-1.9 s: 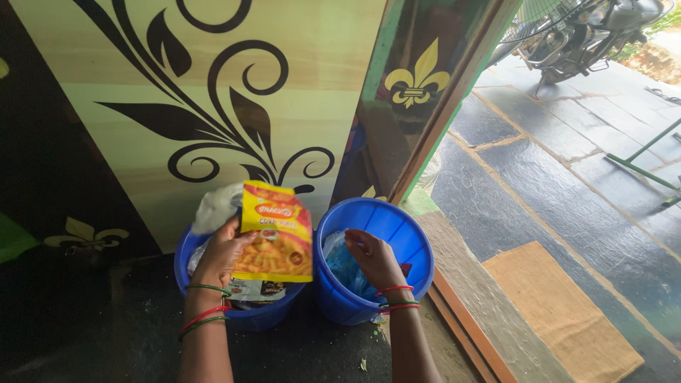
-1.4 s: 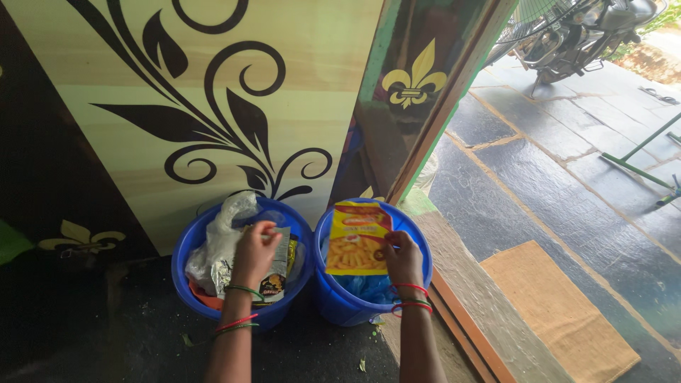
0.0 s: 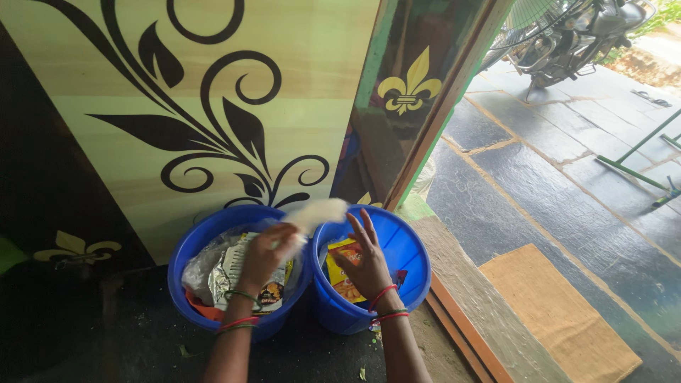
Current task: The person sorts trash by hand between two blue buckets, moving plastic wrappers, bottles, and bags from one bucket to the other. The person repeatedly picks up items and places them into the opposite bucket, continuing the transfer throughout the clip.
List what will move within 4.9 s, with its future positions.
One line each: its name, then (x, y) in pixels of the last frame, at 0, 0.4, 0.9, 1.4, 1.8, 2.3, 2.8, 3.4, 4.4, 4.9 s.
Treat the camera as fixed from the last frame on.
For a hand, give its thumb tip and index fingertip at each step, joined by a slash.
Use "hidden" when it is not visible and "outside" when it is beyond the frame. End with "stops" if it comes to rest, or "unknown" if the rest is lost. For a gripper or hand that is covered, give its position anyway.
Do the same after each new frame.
small clear plastic bag: (314, 216) (361, 241) (361, 244) (351, 254) (351, 252) (351, 252) hidden hidden hidden hidden
silver-white printed snack packet: (238, 274) (238, 274) (238, 274) (238, 274) (254, 264) (251, 261) (343, 237) (359, 262) (360, 292) (360, 292)
yellow banana chips packet: hidden hidden hidden hidden hidden hidden (243, 272) (263, 272) (253, 252) (350, 245)
left hand: (290, 236)/(295, 233) (326, 248)/(323, 238) (331, 284)/(320, 248) (327, 288)/(321, 250) (247, 260)/(231, 241) (230, 242)/(223, 236) (302, 235)/(293, 226) (249, 258)/(240, 249) (238, 239)/(232, 229) (320, 245)/(310, 234)
right hand: (336, 255)/(348, 220) (361, 253)/(361, 238) (349, 301)/(338, 266) (343, 301)/(334, 285) (359, 281)/(352, 270) (350, 278)/(348, 269) (370, 253)/(376, 235) (358, 304)/(346, 275) (353, 258)/(349, 245) (370, 253)/(379, 230)

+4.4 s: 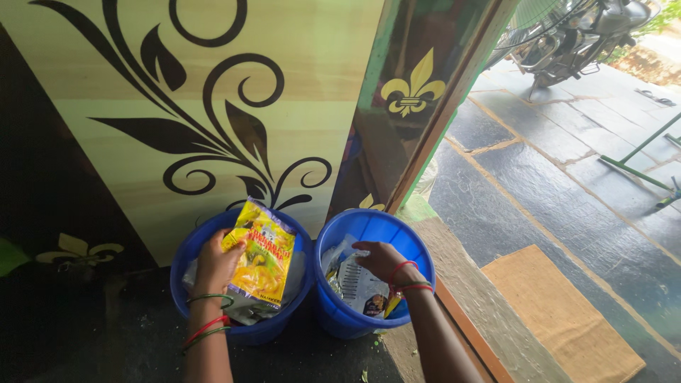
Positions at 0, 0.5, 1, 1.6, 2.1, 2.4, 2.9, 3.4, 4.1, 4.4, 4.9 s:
yellow banana chips packet: (261, 255) (358, 250) (371, 273) (359, 278) (358, 283) (378, 286) (378, 286) (378, 286) hidden hidden hidden
large translucent white plastic bag: (229, 266) (229, 266) (229, 266) (254, 258) (257, 259) (255, 260) (305, 249) (380, 239) (356, 269) (356, 275) (342, 273)
clear wrapper with green label: hidden hidden hidden hidden hidden hidden hidden hidden (267, 268) (267, 268) (248, 262)
left hand: (245, 241)/(240, 231) (326, 248)/(316, 237) (266, 269)/(248, 249) (263, 307)/(258, 263) (246, 293)/(261, 268) (243, 279)/(255, 268) (268, 236)/(287, 233) (318, 248)/(318, 223) (312, 314)/(297, 298) (315, 305)/(297, 303) (273, 271)/(263, 272)
right hand: (358, 262)/(355, 248) (376, 257)/(385, 233) (364, 309)/(350, 283) (365, 317)/(346, 307) (358, 287)/(347, 272) (358, 277)/(353, 261) (320, 277)/(329, 219) (401, 256)/(389, 238) (345, 310)/(339, 301) (358, 310)/(347, 303) (363, 272)/(363, 262)

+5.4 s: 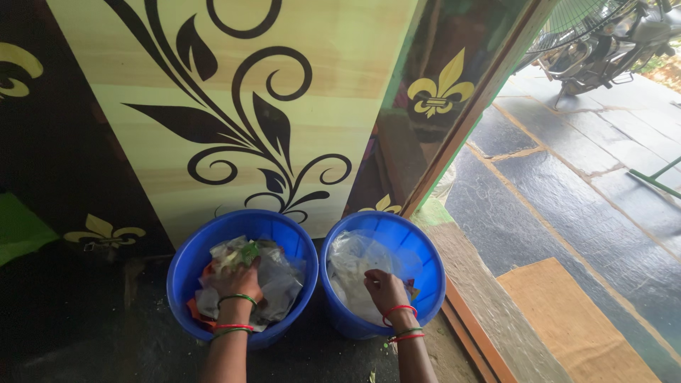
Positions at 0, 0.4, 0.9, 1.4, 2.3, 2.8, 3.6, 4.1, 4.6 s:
clear wrapper with green label: (250, 254) (275, 235) (380, 244) (361, 283) (365, 289) (365, 289) (365, 289) (365, 289) hidden
clear plastic pouch: (277, 285) (277, 285) (277, 285) (274, 279) (312, 266) (376, 256) (358, 275) (363, 275) (374, 272)
small brown-gold sachet: hidden hidden hidden hidden hidden (271, 287) (264, 281) (262, 274) (343, 251)
left hand: (263, 303)/(256, 257) (254, 250)/(258, 233) (339, 255)/(334, 224) (266, 301)/(256, 269) (311, 242)/(311, 246) (293, 248)/(286, 235) (272, 311)/(254, 278) (256, 275)/(252, 267) (328, 244)/(328, 245)
right hand: (366, 279)/(368, 274) (363, 266)/(365, 253) (382, 255)/(380, 234) (348, 309)/(355, 291) (341, 272)/(341, 221) (403, 276)/(395, 268) (364, 318)/(345, 305) (359, 301)/(353, 292) (361, 253)/(363, 238)

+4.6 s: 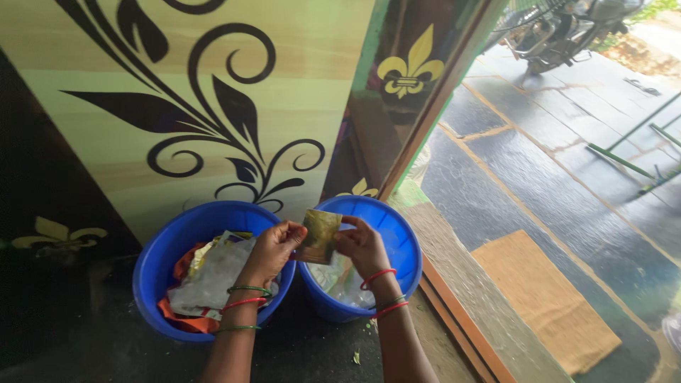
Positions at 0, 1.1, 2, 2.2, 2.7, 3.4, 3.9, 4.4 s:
small brown-gold sachet: (318, 236) (345, 267) (347, 276) hidden hidden hidden hidden hidden
clear wrapper with red print: (218, 277) (244, 255) (369, 222) (371, 232) (343, 261) (343, 268) (341, 277) hidden
crumpled yellow and white packet: hidden hidden (218, 267) (218, 267) (252, 268) (248, 268) (246, 253) (350, 261)
left hand: (303, 230)/(303, 231) (245, 253)/(245, 253) (286, 219)/(287, 216) (268, 232)/(262, 227) (244, 245)/(235, 238) (254, 261)/(226, 244) (237, 226)/(238, 228) (320, 228)/(299, 217)
right hand: (337, 237)/(339, 221) (346, 289)/(342, 279) (376, 238)/(386, 228) (371, 242)/(384, 222) (342, 259)/(342, 242) (340, 301)/(331, 281) (339, 258)/(339, 246) (383, 226)/(382, 217)

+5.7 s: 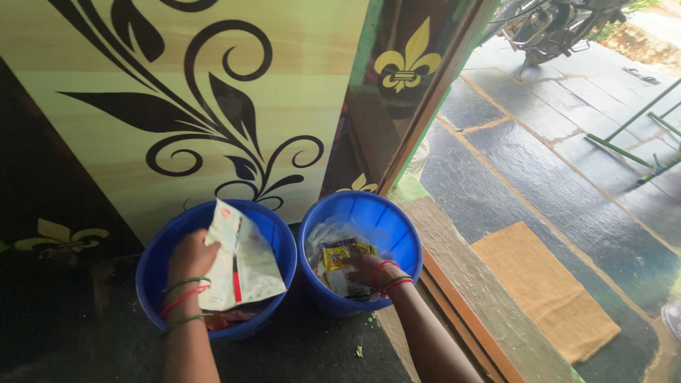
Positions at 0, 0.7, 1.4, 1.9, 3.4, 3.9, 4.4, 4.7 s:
white packet with black and red stripe: (239, 260) (355, 240) (350, 255) (348, 259) (342, 231) stops
green and yellow snack packets: hidden (231, 272) (247, 268) (243, 271) (273, 223) (361, 251) (355, 254) (353, 259)
green Crazy Crax packet: hidden hidden hidden hidden hidden (228, 266) (241, 270) (240, 269)
left hand: (221, 243)/(211, 237) (305, 233)/(293, 219) (240, 278)/(219, 251) (219, 272)/(210, 261) (247, 216)/(242, 208) (281, 226)/(268, 216) (222, 267)/(222, 252) (224, 271)/(211, 249)
right hand: (347, 279)/(338, 261) (380, 245)/(389, 231) (352, 301)/(342, 251) (350, 303)/(340, 257) (331, 227)/(328, 218) (376, 245)/(392, 231) (342, 294)/(331, 261) (346, 295)/(332, 267)

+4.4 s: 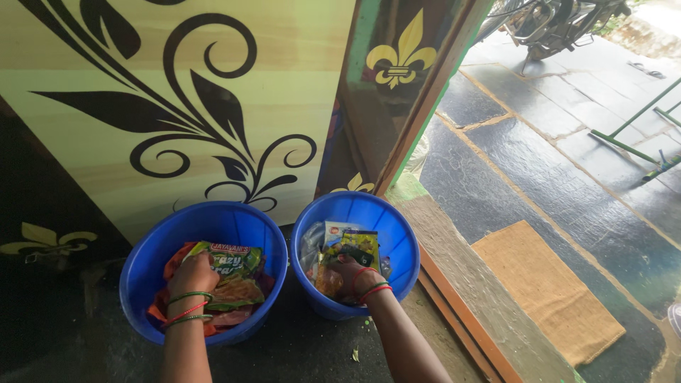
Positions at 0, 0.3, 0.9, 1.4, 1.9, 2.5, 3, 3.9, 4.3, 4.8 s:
green and yellow snack packets: (349, 259) (348, 263) (344, 263) (341, 280) (341, 280) (341, 280) hidden hidden hidden hidden
green Crazy Crax packet: (231, 274) (229, 274) (220, 251) (250, 218) (289, 226) (353, 231) (364, 239) stops
red Bravo chips packet: (231, 317) (231, 317) (219, 302) (253, 275) (297, 277) (275, 237) (307, 242) (356, 284) hidden hidden
yellow and white snack packet: hidden hidden hidden hidden hidden (233, 196) (264, 208) (321, 236) (346, 257) (340, 259)
left hand: (211, 272)/(211, 255) (213, 276)/(200, 253) (197, 243)/(172, 219) (223, 220)/(223, 217) (274, 230)/(268, 224) (254, 223)/(247, 226) (287, 226)/(276, 231) (281, 223)/(287, 225) (241, 225)/(238, 227) (216, 263)/(200, 253)
right hand: (337, 298)/(325, 264) (341, 300)/(327, 270) (336, 280)/(333, 261) (323, 230)/(310, 233) (328, 242)/(327, 222) (380, 236)/(387, 246) (332, 236)/(335, 238) (358, 235)/(363, 222) (344, 264)/(343, 228) (339, 301)/(323, 257)

